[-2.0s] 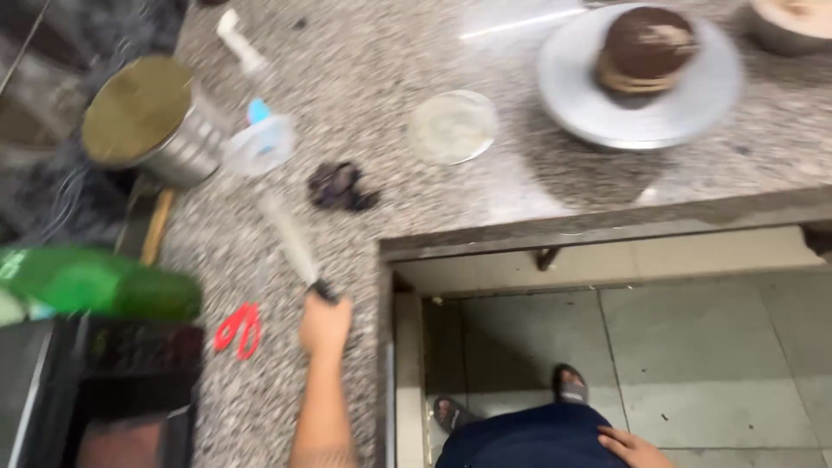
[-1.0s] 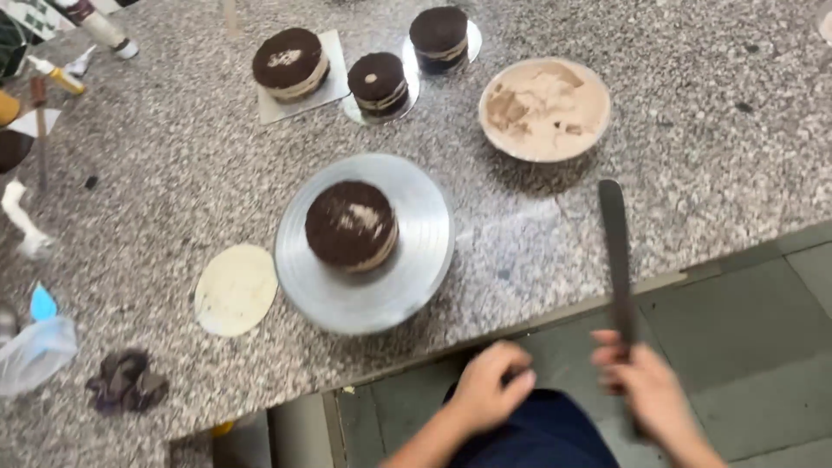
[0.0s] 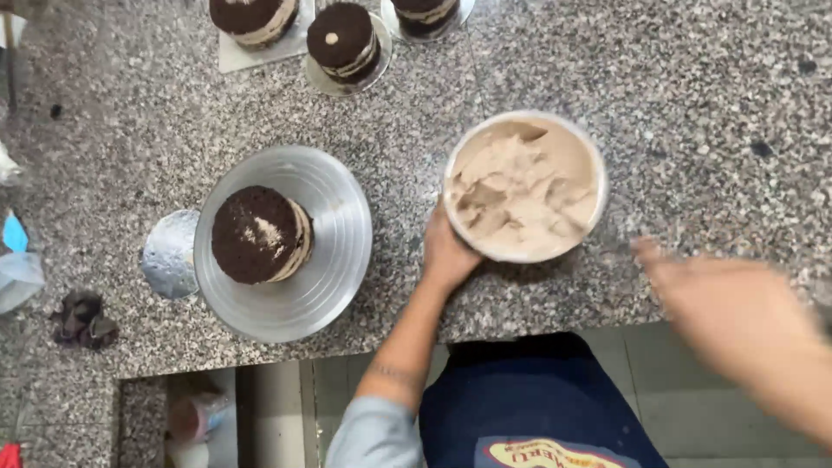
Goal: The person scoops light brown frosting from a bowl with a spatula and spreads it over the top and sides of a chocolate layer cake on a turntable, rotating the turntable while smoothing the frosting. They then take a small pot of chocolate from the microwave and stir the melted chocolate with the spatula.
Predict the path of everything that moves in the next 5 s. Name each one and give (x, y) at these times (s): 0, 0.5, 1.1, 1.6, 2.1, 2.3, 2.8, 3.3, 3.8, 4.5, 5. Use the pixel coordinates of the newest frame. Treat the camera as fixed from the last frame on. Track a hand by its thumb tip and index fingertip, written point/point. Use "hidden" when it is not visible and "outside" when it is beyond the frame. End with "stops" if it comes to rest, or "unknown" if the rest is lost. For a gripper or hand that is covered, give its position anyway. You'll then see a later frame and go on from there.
long metal spatula with black handle: (624, 241) (582, 255) (586, 261) (566, 255) (614, 239) (590, 238) (554, 246) (610, 237) (606, 232) (559, 248) (611, 233)
bowl of light brown frosting: (525, 187) (549, 193) (557, 193) (565, 188) (560, 194) (551, 193) (557, 166) (564, 179) (547, 192) (558, 182) (550, 193)
left hand: (501, 239)/(464, 197) (525, 270)/(479, 201) (531, 273)/(492, 203) (530, 258)/(477, 186) (526, 264)/(484, 191) (525, 279)/(485, 196) (530, 245)/(491, 185) (531, 265)/(490, 204) (526, 283)/(475, 210) (526, 258)/(481, 191) (527, 270)/(490, 193)
right hand: (690, 286)/(649, 235) (629, 283)/(598, 240) (633, 295)/(615, 253) (618, 295)/(595, 250) (623, 260)/(644, 264) (640, 267)/(633, 231) (614, 274)/(603, 241) (620, 265)/(630, 255) (635, 258)/(623, 242) (589, 289)/(584, 260) (614, 258)/(630, 257)

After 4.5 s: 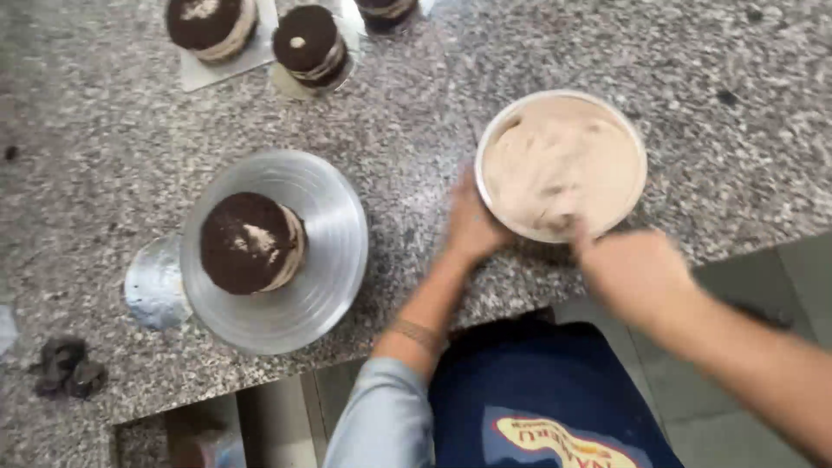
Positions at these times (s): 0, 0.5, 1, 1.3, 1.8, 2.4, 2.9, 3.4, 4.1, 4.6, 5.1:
long metal spatula with black handle: (575, 227) (625, 206) (600, 215) (580, 167) (723, 185) (718, 205) (612, 191) (666, 182) (617, 169) (594, 189) (586, 223)
bowl of light brown frosting: (560, 166) (555, 178) (538, 155) (517, 126) (519, 127) (515, 121) (515, 121) (515, 118) (537, 143) (527, 149) (496, 138)
left hand: (539, 246)/(486, 185) (543, 256)/(495, 186) (543, 244)/(487, 184) (496, 214)/(486, 199) (488, 214)/(495, 191) (447, 223)/(450, 210) (442, 237)/(447, 225) (481, 190)/(441, 156) (534, 248)/(470, 178) (533, 239)/(474, 177) (505, 219)/(461, 184)
right hand: (610, 265)/(599, 238) (629, 232)/(643, 229) (631, 236)/(622, 207) (617, 218)/(599, 184) (766, 237)/(738, 201) (744, 252)/(742, 229) (667, 243)/(645, 206) (715, 205)/(674, 176) (678, 192)/(640, 168) (636, 204)/(609, 183) (584, 232)/(576, 215)

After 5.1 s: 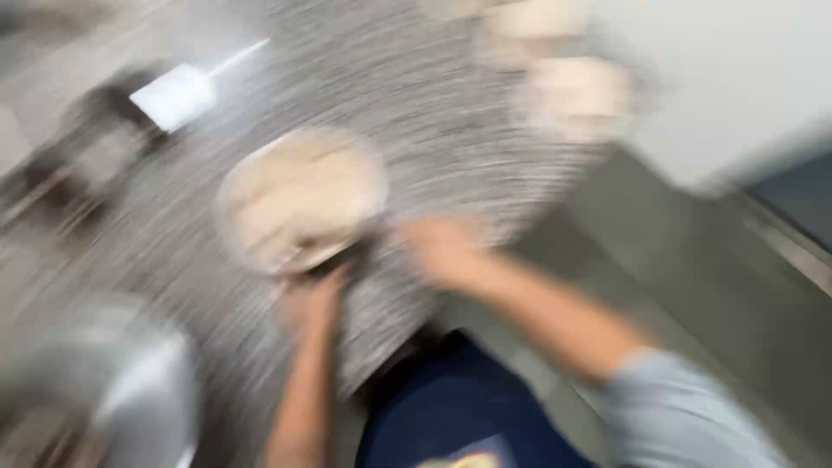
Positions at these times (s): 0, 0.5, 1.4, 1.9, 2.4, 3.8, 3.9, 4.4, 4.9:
long metal spatula with black handle: (404, 239) (412, 268) (456, 226) (423, 192) (407, 220) (521, 267) (485, 251) hidden hidden
bowl of light brown frosting: (303, 202) (339, 209) (331, 199) (330, 199) (329, 199) (339, 209) stops
left hand: (347, 266)/(295, 254) (413, 248)/(334, 206) (363, 265)/(302, 251) (362, 262)/(295, 249) (362, 261)/(291, 248) (335, 344)/(281, 324) (340, 358)/(286, 342) (409, 437)/(374, 427) outside
right hand: (410, 246)/(399, 236) (472, 290)/(434, 274) (497, 244)/(481, 220) (482, 220)/(464, 201) (458, 240)/(436, 222) (547, 294)/(537, 278) (513, 280)/(506, 261) (459, 294)/(434, 279) (457, 261)/(461, 260)

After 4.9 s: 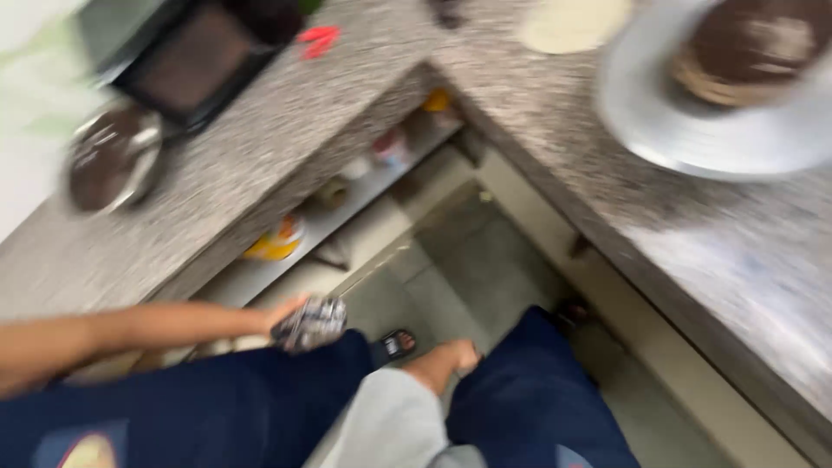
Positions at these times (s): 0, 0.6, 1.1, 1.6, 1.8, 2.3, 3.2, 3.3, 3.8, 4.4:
long metal spatula with black handle: hidden outside outside (822, 410) outside outside outside outside outside outside
round metal cake turntable: (728, 78) (728, 78) (728, 78) (676, 14) (679, 22) (722, 57) (731, 83) stops
round chocolate layer cake: (754, 45) (754, 45) (754, 45) outside outside (739, 33) (759, 48) stops
left hand: (481, 357)/(473, 350) (502, 274)/(495, 272) (484, 191)/(476, 200) outside/(573, 3) outside outside/(648, 6) (804, 269)/outside (809, 272)/outside (815, 271)/outside (824, 270)/outside
right hand: (827, 410)/(828, 414) outside outside outside outside outside outside outside outside outside

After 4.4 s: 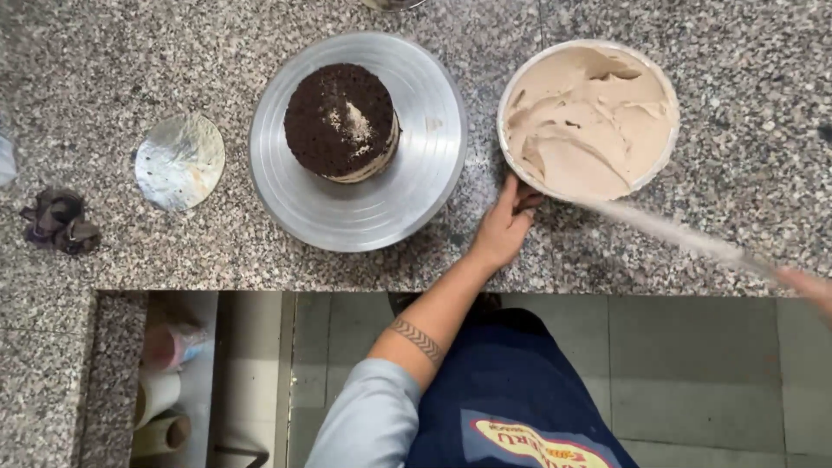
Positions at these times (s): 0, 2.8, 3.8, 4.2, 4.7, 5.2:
long metal spatula with black handle: (728, 254) (480, 170) (467, 181) (458, 181) (448, 199) (428, 202)
round metal cake turntable: (359, 142) (344, 121) (356, 133) (346, 120) (373, 132) (353, 126)
round chocolate layer cake: (342, 122) (336, 100) (355, 107) (338, 94) (372, 109) (347, 104)
left hand: (527, 216)/(515, 167) (282, 194)/(311, 206) (284, 193)/(302, 194) (305, 235)/(324, 240) (296, 197)/(307, 198) (364, 270)/(381, 246)
right hand: (759, 312)/(745, 287) (510, 236)/(495, 203) (499, 256)/(477, 212) (487, 254)/(468, 204) (469, 260)/(464, 217) (445, 266)/(441, 223)

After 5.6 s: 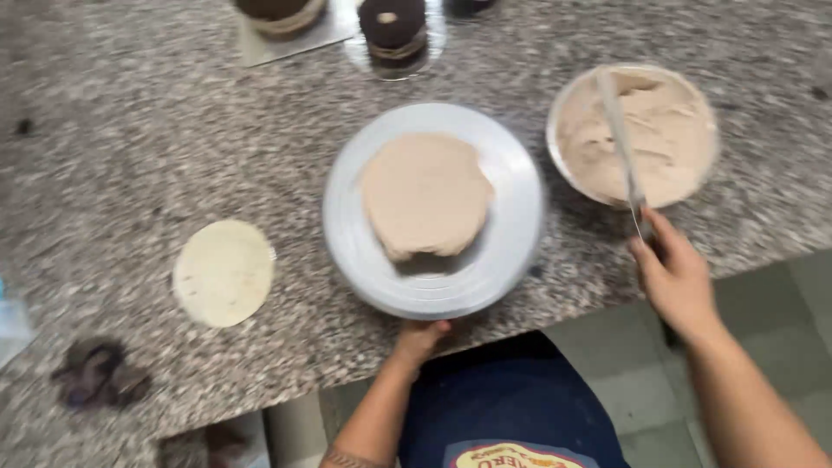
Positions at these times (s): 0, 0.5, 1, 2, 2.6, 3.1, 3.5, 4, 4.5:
long metal spatula with black handle: (637, 208) (713, 288) (746, 326) (772, 264) (731, 206) (744, 185) (800, 208) (712, 199) (772, 240)
left hand: (446, 325)/(447, 308) (443, 327)/(434, 293) (444, 325)/(438, 295) (613, 206)/(564, 164) stops
right hand: (632, 247)/(642, 211) (738, 350)/(734, 313) (748, 358)/(749, 334) outside (774, 269)/(766, 237) (797, 215)/(779, 192) outside/(812, 209) (744, 258)/(736, 225) outside/(823, 241)

